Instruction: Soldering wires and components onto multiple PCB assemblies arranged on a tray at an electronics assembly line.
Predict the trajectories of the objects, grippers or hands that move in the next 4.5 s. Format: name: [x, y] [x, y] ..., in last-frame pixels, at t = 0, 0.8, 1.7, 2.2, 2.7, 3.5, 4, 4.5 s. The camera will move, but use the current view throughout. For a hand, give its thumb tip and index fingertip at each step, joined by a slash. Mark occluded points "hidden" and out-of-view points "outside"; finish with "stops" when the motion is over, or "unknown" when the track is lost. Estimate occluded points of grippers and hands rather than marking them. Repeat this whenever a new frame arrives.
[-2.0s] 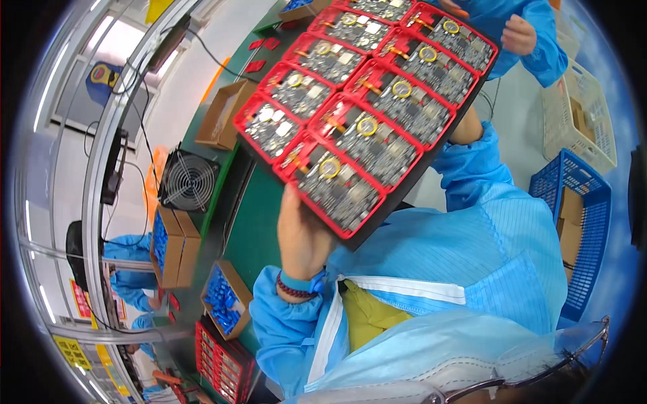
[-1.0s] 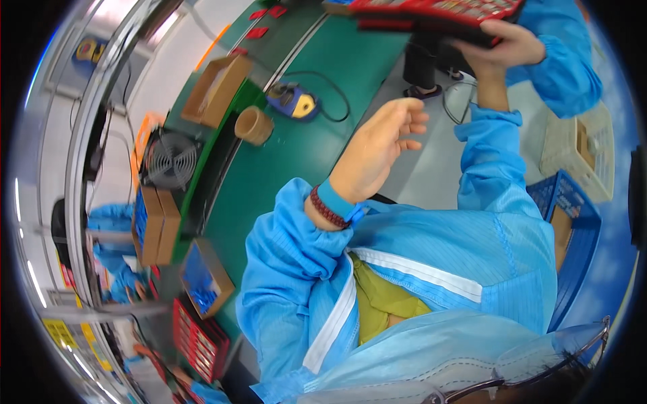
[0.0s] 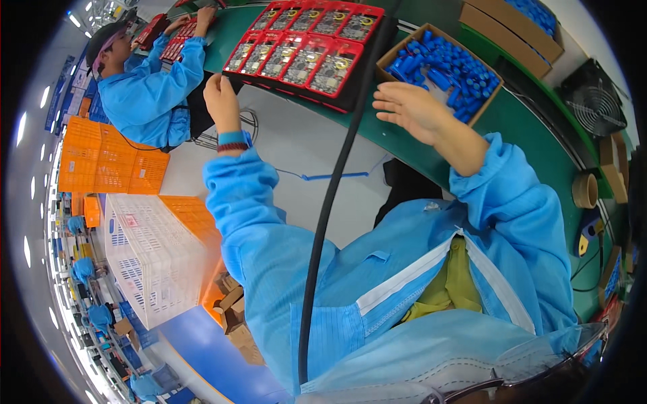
black tray of circuit boards in red housings: [303, 48] [302, 45] [491, 204] [521, 198] [517, 192] [516, 184] [523, 183] [513, 175]
left hand: [221, 80]/[218, 77] [225, 55]/[235, 59] [359, 137]/[382, 118] [459, 206]/[467, 201] [463, 239]/[466, 245] [475, 244]/[471, 253] [477, 235]/[474, 246] [472, 127]/[473, 121]
right hand: [380, 89]/[373, 91] [358, 63]/[357, 59] [570, 237]/[553, 221] [586, 230]/[571, 203] [580, 176]/[567, 166] [571, 174]/[569, 168] [580, 198]/[584, 199] [560, 195]/[565, 186]

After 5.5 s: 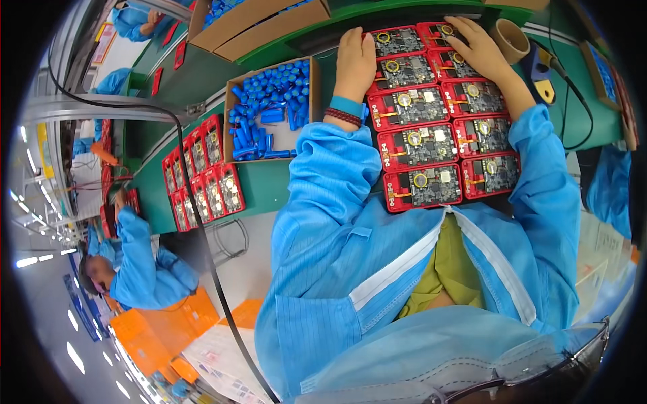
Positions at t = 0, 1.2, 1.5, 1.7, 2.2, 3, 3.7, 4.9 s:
soldering iron: [558, 69] [558, 69] [558, 69] [558, 69] [558, 69] [558, 69] [558, 69] [548, 89]
solder wire: hidden [391, 102] [401, 122] [368, 121] [312, 138] [317, 102] [390, 63] [378, 76]
left hand: [365, 36]/[357, 29] [446, 137]/[448, 134] [455, 152]/[453, 149] [432, 137]/[427, 135] [309, 137]/[302, 142] [327, 89]/[321, 93] [418, 76]/[417, 66] [387, 83]/[383, 83]
right hand: [452, 35]/[449, 15] [480, 129]/[479, 115] [476, 149]/[474, 140] [488, 122]/[485, 115] [471, 62]/[465, 56] [465, 42]/[460, 32] [460, 76]/[448, 57] [542, 80]/[537, 66]

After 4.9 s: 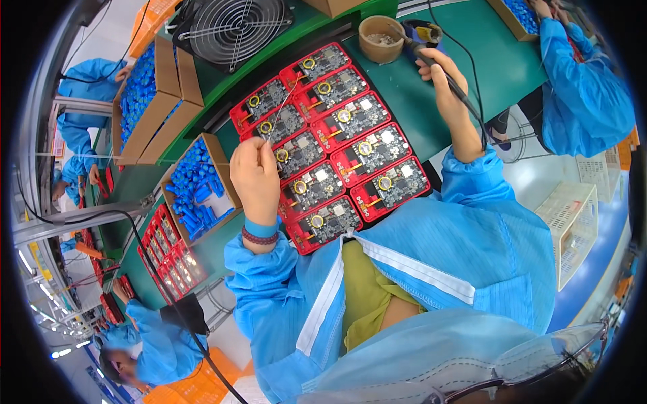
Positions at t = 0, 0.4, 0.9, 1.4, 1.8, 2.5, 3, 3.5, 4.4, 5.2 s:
soldering iron: [440, 71] [405, 49] [372, 49] [374, 50] [375, 49] [373, 52] [391, 69] [386, 84] [386, 85] [409, 101]
solder wire: [258, 143] [251, 121] [254, 120] [254, 119] [254, 117] [255, 113] [263, 134] [270, 139] [272, 133] [281, 167]
left hand: [267, 145]/[264, 147] [263, 115]/[260, 117] [263, 118]/[261, 118] [264, 116]/[262, 117] [265, 114]/[263, 114] [267, 108]/[263, 108] [274, 130]/[270, 131] [280, 137]/[277, 136] [284, 131]/[280, 129] [295, 163]/[291, 164]
right hand: [429, 66]/[422, 52] [396, 39]/[380, 39] [344, 47]/[334, 48] [342, 52]/[334, 50] [342, 50]/[334, 48] [343, 53]/[335, 51] [367, 66]/[359, 65] [360, 82]/[353, 80] [359, 84]/[352, 82] [394, 100]/[383, 94]

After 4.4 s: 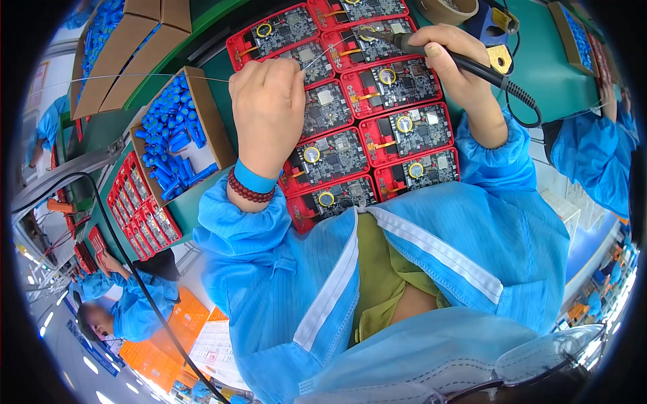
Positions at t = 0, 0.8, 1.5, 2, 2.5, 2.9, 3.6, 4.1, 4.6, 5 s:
soldering iron: [453, 59] [481, 93] [471, 109] [471, 110] [473, 112] [476, 114] [485, 161] [481, 161] [481, 168] [492, 209]
solder wire: [283, 77] [290, 126] [297, 116] [299, 112] [302, 112] [300, 113] [322, 159] [325, 155] [328, 154] [338, 191]
left hand: [300, 75]/[296, 73] [309, 122]/[304, 124] [317, 113]/[311, 115] [318, 109]/[312, 111] [319, 109]/[314, 110] [317, 110]/[310, 109] [339, 157]/[336, 158] [340, 152]/[336, 154] [343, 154]/[341, 156] [352, 191]/[350, 195]
right hand: [426, 46]/[414, 39] [469, 87]/[456, 73] [449, 100]/[440, 90] [449, 102]/[440, 92] [452, 105]/[442, 95] [457, 106]/[447, 95] [470, 161]/[464, 146] [462, 156]/[455, 144] [463, 166]/[456, 152] [478, 212]/[474, 192]

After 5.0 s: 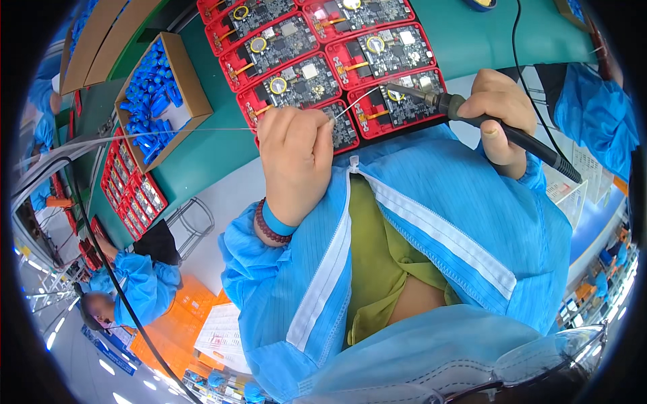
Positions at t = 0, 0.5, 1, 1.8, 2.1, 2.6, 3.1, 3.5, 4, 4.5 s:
soldering iron: [490, 123] [486, 130] [487, 130] [411, 138] [375, 140] [372, 140] [370, 142] [366, 119] [345, 83] [346, 83]
solder wire: [308, 123] [315, 119] [320, 116] [244, 164] [243, 167] [244, 164] [241, 158] [238, 153] [230, 120] [231, 118]
left hand: [325, 123]/[321, 125] [334, 120]/[332, 120] [336, 118]/[336, 119] [250, 160]/[246, 162] [256, 164]/[254, 166] [259, 162]/[256, 163] unknown
right hand: [473, 126]/[465, 107] [463, 127]/[458, 114] [464, 128]/[459, 115] [397, 149]/[385, 125] [359, 155]/[348, 134] [355, 152]/[344, 135] [353, 155]/[342, 138] [364, 141]/[348, 112] [328, 95]/[322, 81] [330, 97]/[323, 83]

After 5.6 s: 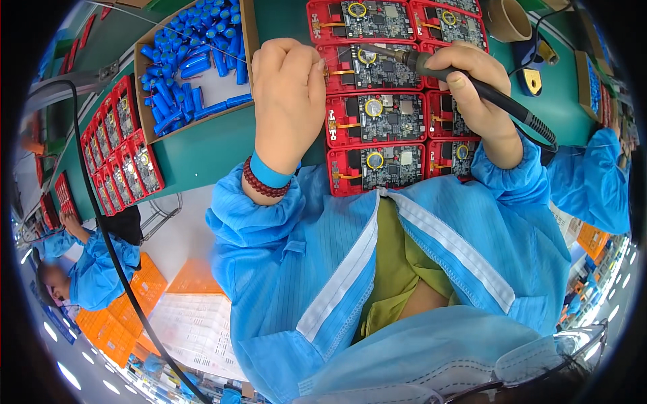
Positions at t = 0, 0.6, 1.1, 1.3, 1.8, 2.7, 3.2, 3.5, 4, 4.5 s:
soldering iron: [463, 79] [459, 81] [500, 60] [466, 35] [452, 29] [448, 31] [549, 56] outside outside outside
solder wire: [295, 63] [299, 62] [296, 41] [294, 20] [297, 18] [298, 15] outside outside stops
left hand: [317, 62]/[313, 60] [320, 63]/[319, 59] [316, 42]/[312, 40] [312, 18]/[308, 16] [316, 17]/[315, 12] [324, 12]/[323, 8] outside outside stops
right hand: [446, 77]/[433, 62] [441, 80]/[428, 65] [503, 62]/[475, 40] [459, 27]/[439, 17] [433, 21]/[416, 10] [430, 24]/[414, 14] [555, 51]/[528, 26] outside outside outside

